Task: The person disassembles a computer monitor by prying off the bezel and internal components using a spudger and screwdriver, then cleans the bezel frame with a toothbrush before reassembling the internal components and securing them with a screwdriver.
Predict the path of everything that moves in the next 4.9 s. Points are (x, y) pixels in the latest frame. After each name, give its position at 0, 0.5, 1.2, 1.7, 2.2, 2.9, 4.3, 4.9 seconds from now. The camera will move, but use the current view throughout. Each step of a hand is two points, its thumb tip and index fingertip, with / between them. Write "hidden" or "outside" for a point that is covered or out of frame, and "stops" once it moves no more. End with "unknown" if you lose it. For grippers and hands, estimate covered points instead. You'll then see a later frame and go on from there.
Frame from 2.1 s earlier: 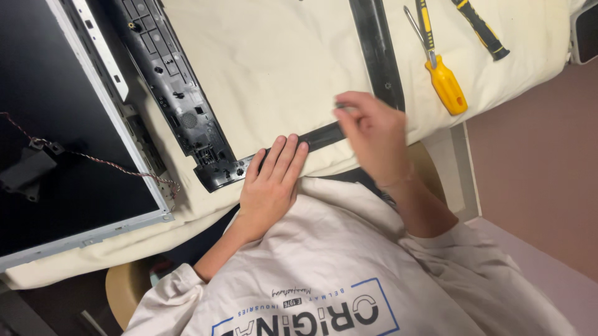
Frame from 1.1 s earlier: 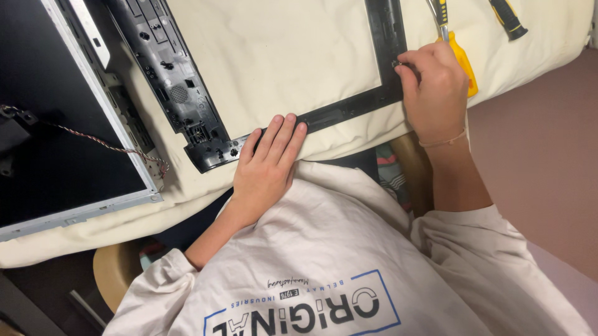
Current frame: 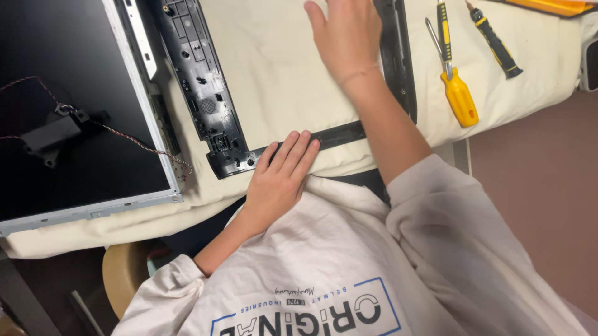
black plastic monitor bezel: (290, 61) (290, 61) (283, 50) (303, 60) (4, 271) outside outside outside
LCD panel with metal chassis: (65, 103) (65, 103) (65, 103) (65, 103) (65, 103) (65, 103) (65, 103) (18, 33)
grey and white toothbrush: hidden (418, 15) (397, 47) stops
left hand: (301, 168)/(316, 143) (281, 176)/(265, 138) (232, 144)/(185, 119) (222, 184)/(185, 150) outside outside outside outside
right hand: (314, 5)/(329, 7) (421, 70)/(429, 70) (403, 93)/(414, 90) (454, 125)/(446, 131) (358, 153)/(344, 167) outside outside (139, 19)/(147, 28)

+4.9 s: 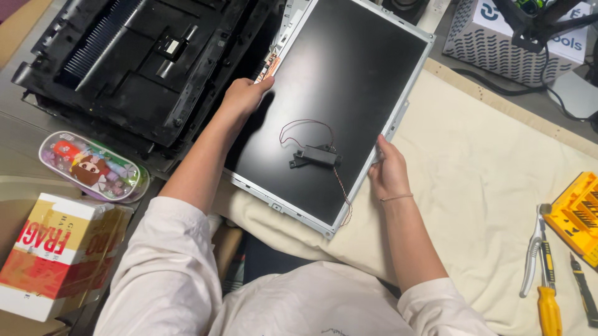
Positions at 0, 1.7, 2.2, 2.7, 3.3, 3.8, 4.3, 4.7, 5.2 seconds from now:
LCD panel with metal chassis: (327, 107) (328, 136) (391, 163) (495, 207) (491, 202) (481, 183) (476, 173) (468, 185) (466, 186)
pair of small black wired speakers: (316, 157) (416, 215) (422, 213) hidden hidden (360, 226) (322, 214) (290, 173) (278, 167)
left hand: (276, 80)/(258, 88) (296, 75)/(287, 85) unknown
right hand: (381, 139)/(376, 143) (439, 186)/(435, 186) (450, 210)/(457, 212) (528, 173)/(475, 140) (554, 202)/(550, 187) unknown

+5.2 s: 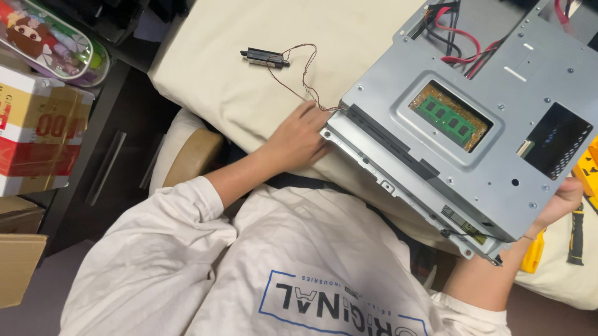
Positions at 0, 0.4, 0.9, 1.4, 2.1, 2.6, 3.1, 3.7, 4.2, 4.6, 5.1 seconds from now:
LCD panel with metal chassis: (486, 103) (472, 101) (468, 114) (467, 106) (418, 138) (442, 118) (439, 97) (421, 126) (430, 134) (429, 135) (420, 137)
pair of small black wired speakers: (265, 59) (269, 57) (326, 68) stops
yellow-handled screwdriver: (534, 250) (534, 250) (534, 250) (534, 250) (534, 250) (534, 250) (534, 250) (545, 201) (444, 210) (444, 207) (437, 202)
left hand: (333, 150)/(323, 133) (260, 80)/(264, 50) (391, 87)/(394, 77) (372, 131)/(373, 91) (356, 130)/(365, 110) (361, 135)/(368, 94) (365, 108)/(357, 37) (368, 109)/(360, 92) (385, 116)/(370, 99) (383, 110)/(354, 104) (374, 113)/(352, 105)
right hand: (556, 176)/(552, 172) (513, 182)/(516, 162) (527, 167)/(486, 156) (517, 159)/(487, 173) (466, 151)/(450, 213) (509, 157)/(507, 167) (464, 151)/(513, 126) (515, 209)/(533, 213) (421, 227)/(436, 202) (420, 222)/(435, 196) (417, 210)/(421, 219)

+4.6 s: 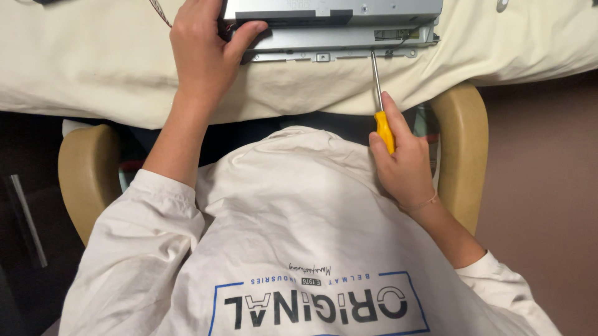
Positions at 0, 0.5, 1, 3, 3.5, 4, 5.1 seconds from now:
LCD panel with metal chassis: (332, 19) (325, 27) outside stops
yellow-handled screwdriver: (381, 116) (374, 112) (373, 109) (426, 87) (432, 92) (434, 90) (416, 98)
left hand: (264, 15)/(222, 26) (259, 26)/(224, 29) (268, 43)/(249, 12) outside outside unknown
right hand: (377, 135)/(383, 95) (369, 122)/(379, 129) (376, 109)/(372, 124) (412, 95)/(405, 89) (418, 96)/(404, 96) (409, 104)/(426, 97) (403, 147)/(400, 137)

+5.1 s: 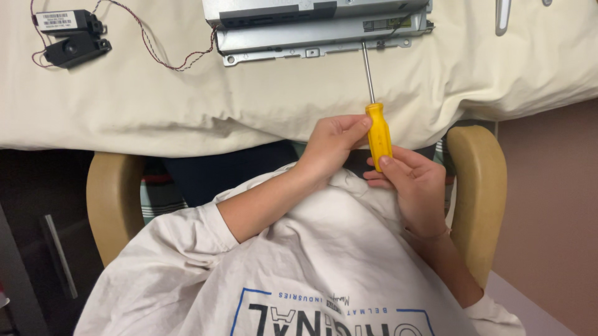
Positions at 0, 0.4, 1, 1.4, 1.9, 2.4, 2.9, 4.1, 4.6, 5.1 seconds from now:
left hand: (375, 120)/(380, 119) (386, 134)/(382, 125) (388, 138)/(379, 126) (382, 127)/(373, 116) (384, 117)/(377, 110) (384, 113)/(376, 107) (384, 108)/(371, 99) (384, 112)/(366, 81) (383, 115)/(366, 84) (379, 112)/(362, 75)
right hand: (385, 158)/(383, 149) (388, 153)/(388, 147) (370, 158)/(396, 146) (383, 155)/(395, 144) (392, 143)/(394, 133) (380, 142)/(395, 124) (375, 144)/(394, 123) (383, 144)/(389, 130) (379, 147)/(383, 137) (384, 148)/(378, 138)

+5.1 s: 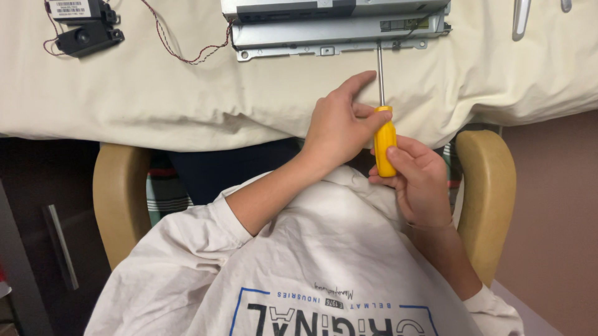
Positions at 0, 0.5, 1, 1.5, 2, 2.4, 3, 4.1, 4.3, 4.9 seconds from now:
yellow-handled screwdriver: (383, 114) (383, 114) (384, 114) (387, 115) (387, 112) (386, 113) (381, 119) (391, 100) (402, 84) (415, 75)
small screw: hidden hidden hidden hidden hidden hidden (383, 45) (432, 23) (456, 2) hidden
left hand: (392, 113)/(374, 76) (390, 116)/(378, 77) (390, 114)/(376, 76) (393, 119)/(380, 78) (395, 114)/(380, 89) (391, 114)/(378, 85) (387, 126)/(379, 89) (391, 109)/(403, 72) (401, 93)/(414, 57) (419, 82)/(427, 51)
right hand: (393, 150)/(387, 140) (399, 151)/(385, 135) (397, 149)/(383, 140) (397, 144)/(394, 135) (390, 147)/(399, 129) (394, 149)/(387, 137) (397, 153)/(399, 137) (439, 17)/(435, 13) outside outside

